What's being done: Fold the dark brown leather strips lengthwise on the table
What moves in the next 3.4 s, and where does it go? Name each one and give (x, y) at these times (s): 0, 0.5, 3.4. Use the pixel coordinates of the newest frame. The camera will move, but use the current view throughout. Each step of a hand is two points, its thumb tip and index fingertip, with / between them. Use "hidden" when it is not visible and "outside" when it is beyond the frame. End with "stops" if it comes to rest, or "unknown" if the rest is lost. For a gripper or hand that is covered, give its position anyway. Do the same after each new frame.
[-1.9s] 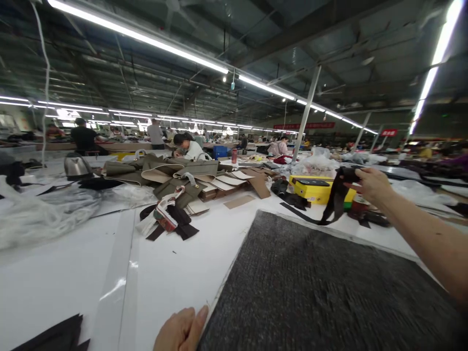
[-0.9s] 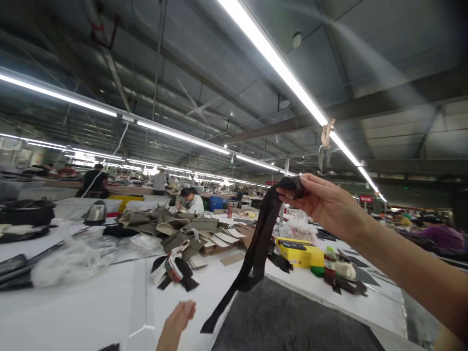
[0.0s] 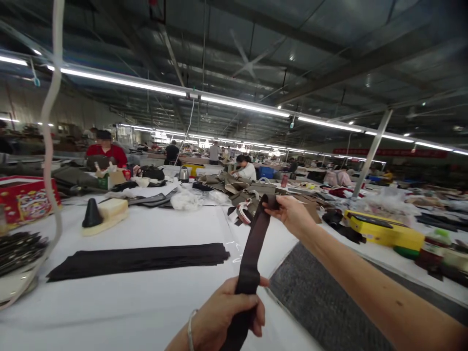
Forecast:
dark leather strip scraps: (251, 258) (240, 302) (233, 216)
left hand: (258, 299)/(263, 284) (253, 314)/(256, 303) (236, 211)/(233, 211)
right hand: (274, 195)/(272, 196) (267, 279)/(250, 252) unknown

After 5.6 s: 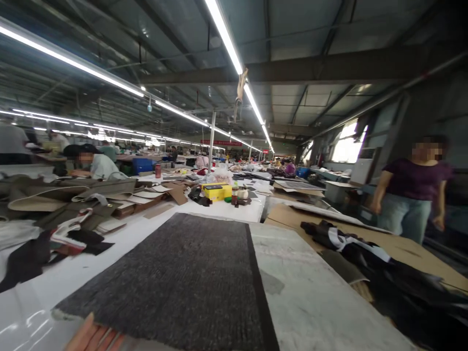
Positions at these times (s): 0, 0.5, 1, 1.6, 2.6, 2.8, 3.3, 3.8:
dark brown leather strip: (258, 283) (258, 283) (258, 283) (258, 283) (239, 277) stops

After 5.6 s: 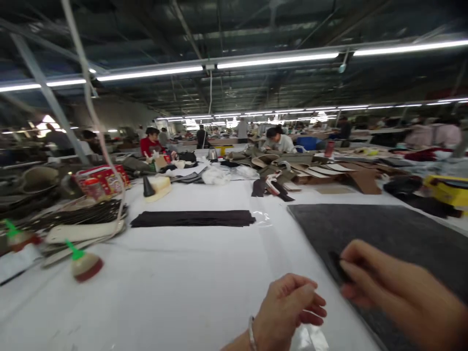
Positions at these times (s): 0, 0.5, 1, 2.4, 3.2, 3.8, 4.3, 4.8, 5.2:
dark brown leather strip: hidden (175, 308) (194, 300) (158, 302) (164, 300) (167, 298) stops
left hand: (317, 287)/(318, 290) (176, 284)/(183, 285) (140, 305)/(146, 292) (109, 318)/(123, 308) (101, 322)/(116, 305) stops

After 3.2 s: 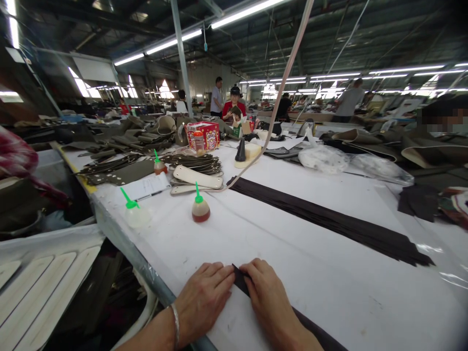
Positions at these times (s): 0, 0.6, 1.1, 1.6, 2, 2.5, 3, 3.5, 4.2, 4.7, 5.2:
dark brown leather strip: (301, 320) (305, 320) (306, 321) (302, 316) (306, 319) (317, 326) (258, 295) (281, 316) (301, 332) outside outside
left hand: (227, 289)/(238, 279) (227, 289)/(238, 278) (226, 289)/(238, 278) (224, 287)/(236, 277) (225, 288)/(238, 278) (227, 285)/(244, 273) (235, 290)/(252, 282) (235, 290)/(257, 286) (290, 331)/(305, 330) (289, 344)/(317, 331) (293, 346)/(329, 340)
right hand: (251, 278)/(239, 273) (253, 279)/(238, 275) (250, 285)/(238, 274) (250, 286)/(232, 268) (257, 286)/(240, 269) (262, 295)/(249, 291) (274, 307)/(259, 297) (303, 325)/(290, 326) (314, 342)/(310, 345) outside outside

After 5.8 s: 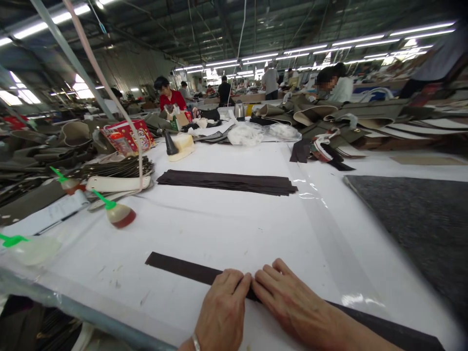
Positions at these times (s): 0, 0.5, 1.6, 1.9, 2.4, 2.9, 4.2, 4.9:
dark brown leather strip: (252, 292) (267, 294) (284, 302) (268, 297) (269, 297) (273, 297) (306, 312) (320, 320)
left hand: (238, 296)/(253, 277) (237, 300)/(258, 280) (245, 300)/(277, 288) (298, 325)/(323, 306) (292, 321)/(331, 308) (302, 320)/(347, 314) (356, 344)/(405, 339) (372, 347)/(412, 345)
right hand: (264, 291)/(259, 295) (281, 299)/(276, 301) (340, 318)/(325, 317) (341, 321)/(334, 324) (383, 338)/(372, 339) outside/(392, 342) outside outside

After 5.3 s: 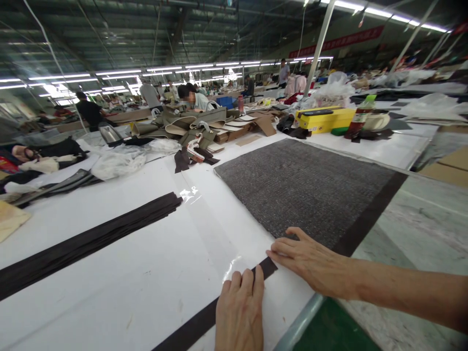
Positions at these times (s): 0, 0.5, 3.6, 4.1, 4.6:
dark brown leather strip: (197, 326) (188, 329) (84, 236) (3, 272) (3, 272)
left hand: (245, 296)/(258, 267) (238, 310)/(248, 281) outside unknown
right hand: (292, 263)/(266, 257) (286, 262)/(263, 263) (140, 206)/(141, 205) (158, 249)/(153, 248) (369, 335)/(345, 314)

